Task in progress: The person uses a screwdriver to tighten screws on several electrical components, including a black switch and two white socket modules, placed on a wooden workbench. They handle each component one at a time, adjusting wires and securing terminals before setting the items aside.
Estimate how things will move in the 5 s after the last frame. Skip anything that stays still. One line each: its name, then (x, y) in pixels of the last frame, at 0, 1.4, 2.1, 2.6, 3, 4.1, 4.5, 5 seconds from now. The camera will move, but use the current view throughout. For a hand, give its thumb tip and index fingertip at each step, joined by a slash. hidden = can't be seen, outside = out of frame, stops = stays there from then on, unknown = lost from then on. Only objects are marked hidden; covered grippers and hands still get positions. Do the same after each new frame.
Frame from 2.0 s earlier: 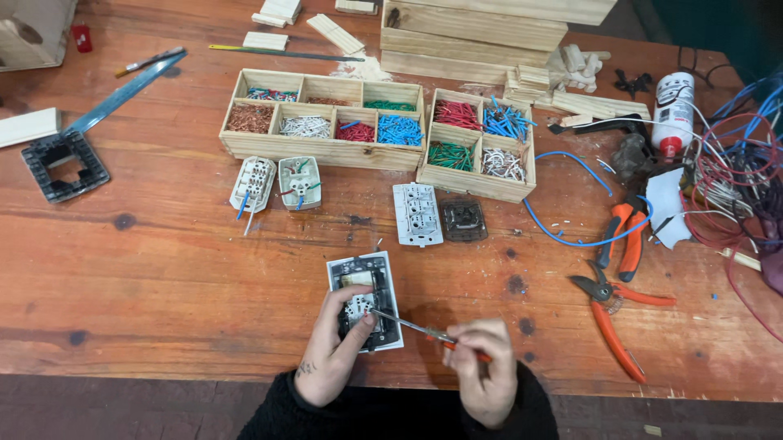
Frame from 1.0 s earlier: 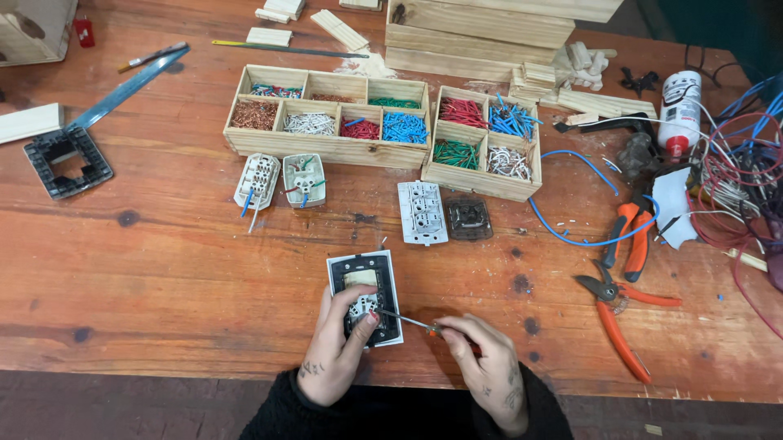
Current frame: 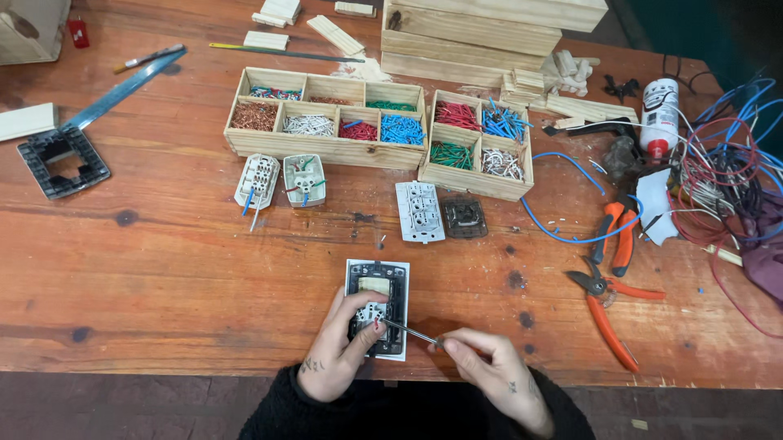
orange-handled screwdriver: (436, 342) (426, 351) (431, 341) (516, 299) (493, 91) (519, 246) (516, 257) (514, 266)
black switch with white plate: (377, 309) (374, 307) (379, 302) (376, 308) (381, 305) (368, 298) (366, 255) (369, 196)
short red wire piece: (376, 325) (378, 328) (400, 327) (475, 276) hidden hidden hidden hidden
left hand: (379, 322)/(386, 299) (379, 323)/(383, 299) (383, 328)/(392, 299) (383, 327)/(389, 294) (386, 317)/(387, 286) (378, 305)/(370, 283) (369, 264)/(362, 246) (360, 200)/(368, 183)
right hand: (449, 342)/(433, 351) (444, 355)/(413, 347) (407, 341)/(412, 336) (490, 285)/(490, 281) (478, 98)/(487, 99) (502, 241)/(502, 239) (499, 246)/(495, 245) (493, 261)/(494, 252)

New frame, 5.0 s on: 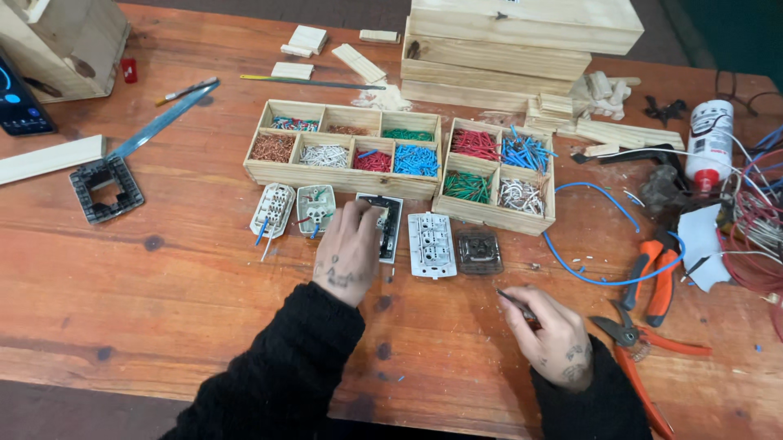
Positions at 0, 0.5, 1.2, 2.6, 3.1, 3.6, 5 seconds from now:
orange-handled screwdriver: (526, 312) (523, 317) (522, 311) (436, 341) (529, 298) (505, 167) (438, 333)
white socket box with colored wires: (316, 209) (316, 209) (317, 205) (399, 347) (395, 346) (401, 350) (374, 335)
short green wire piece: hidden hidden hidden (403, 371) (402, 369) (403, 373) (393, 356)
left hand: (368, 234)/(376, 217) (321, 268)/(307, 245) (346, 232)/(297, 229) (414, 359)/(395, 317) (411, 365)/(389, 311) (418, 370)/(401, 318) (399, 360)/(354, 316)
right hand: (503, 305)/(505, 295) (501, 306)/(500, 297) (503, 304)/(500, 297) (414, 337)/(413, 330) (503, 288)/(497, 277) (489, 170)/(487, 169) (431, 344)/(421, 319)

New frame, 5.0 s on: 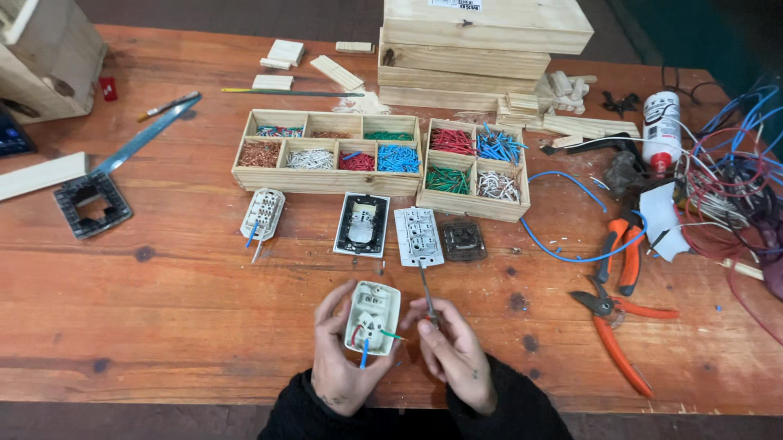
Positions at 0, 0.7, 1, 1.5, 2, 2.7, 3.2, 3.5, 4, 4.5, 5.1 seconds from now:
orange-handled screwdriver: (432, 314) (459, 339) (462, 351) (478, 349) (463, 347) (466, 340) (442, 329) (433, 342) (423, 337) (428, 334) (423, 329)
white socket box with colored wires: (372, 318) (379, 324) (384, 317) (393, 323) stops
short green wire piece: (391, 335) (394, 346) (391, 344) (400, 346) (403, 346) (405, 340) (403, 346) stops
left hand: (397, 341)/(352, 302) (390, 347)/(368, 306) (384, 342)/(373, 298) (398, 352)/(380, 298) (395, 352)/(380, 298) (395, 348)/(381, 298) (402, 351)/(379, 301) stops
right hand: (426, 324)/(415, 303) (458, 352)/(454, 330) (465, 360)/(473, 349) (509, 359)/(502, 344) (496, 358)/(495, 343) (490, 338)/(489, 332) (458, 320)/(463, 316) (444, 335)/(450, 333) (423, 350)/(436, 336) (437, 329)/(428, 323) (440, 325)/(424, 320)

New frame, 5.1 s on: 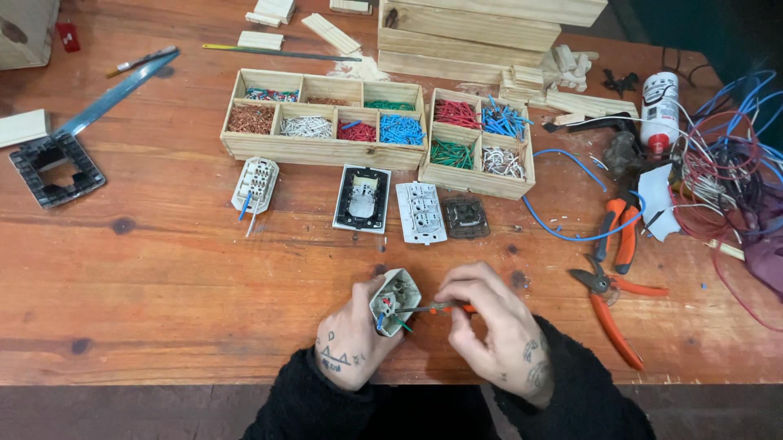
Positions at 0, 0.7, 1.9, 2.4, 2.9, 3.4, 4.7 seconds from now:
right hand: (456, 303)/(439, 297) (450, 304)/(447, 298) (464, 299)/(453, 282) (464, 301)/(451, 290) (472, 305)/(450, 285) (462, 297)/(441, 288) (469, 306)/(438, 296)

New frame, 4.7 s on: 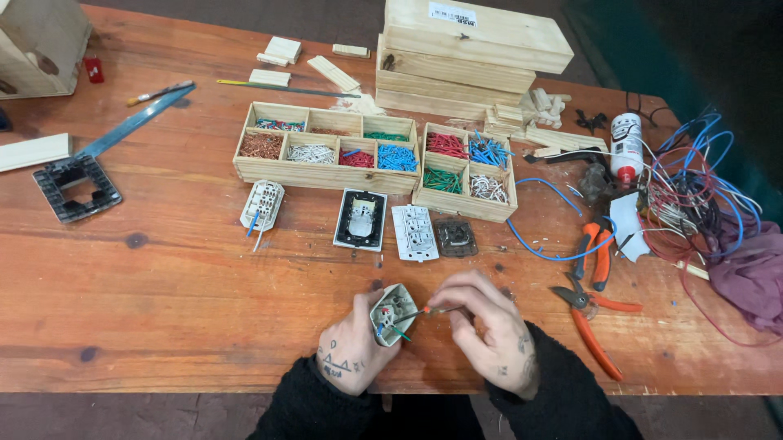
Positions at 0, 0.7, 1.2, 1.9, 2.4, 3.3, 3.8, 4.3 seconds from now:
orange-handled screwdriver: (428, 310) (430, 313) (434, 312) hidden hidden (473, 307) (446, 319) (438, 326)
white socket box with colored wires: (393, 314) (394, 314) (394, 314) (395, 317) (391, 313) (379, 304) (383, 310) (379, 311)
short green wire piece: (401, 334) (402, 335) (402, 335) (404, 332) (442, 315) hidden hidden hidden
left hand: (402, 330)/(381, 292) (402, 329)/(381, 292) (404, 331)/(382, 291) (407, 338)/(381, 296) (405, 336)/(382, 290) (393, 329)/(362, 281) (389, 338)/(367, 291) (391, 335)/(368, 290)
right hand: (460, 312)/(432, 303) (455, 311)/(436, 306) (447, 311)/(435, 295) (413, 339)/(414, 333) (453, 321)/(453, 317) (500, 288)/(502, 272) (484, 324)/(492, 320) (463, 327)/(462, 319)

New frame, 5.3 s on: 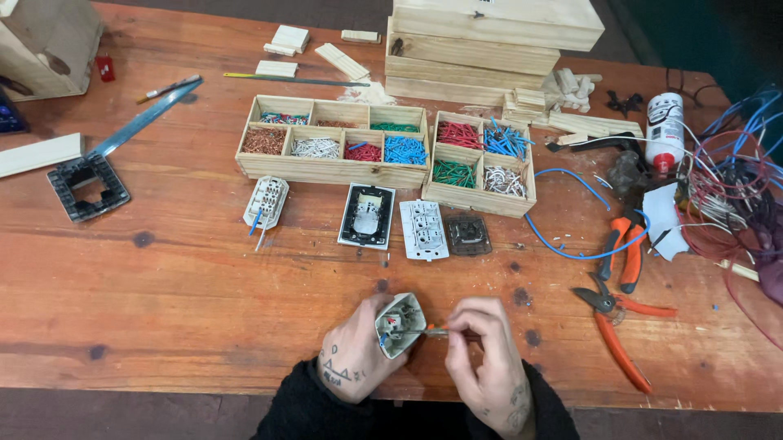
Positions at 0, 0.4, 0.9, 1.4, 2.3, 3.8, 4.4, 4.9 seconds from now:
right hand: (459, 333)/(456, 320) (450, 336)/(445, 326) (453, 329)/(452, 313) (461, 327)/(454, 314) (453, 341)/(444, 326) (467, 349)/(456, 339) (460, 343)/(450, 329) (457, 344)/(446, 327)

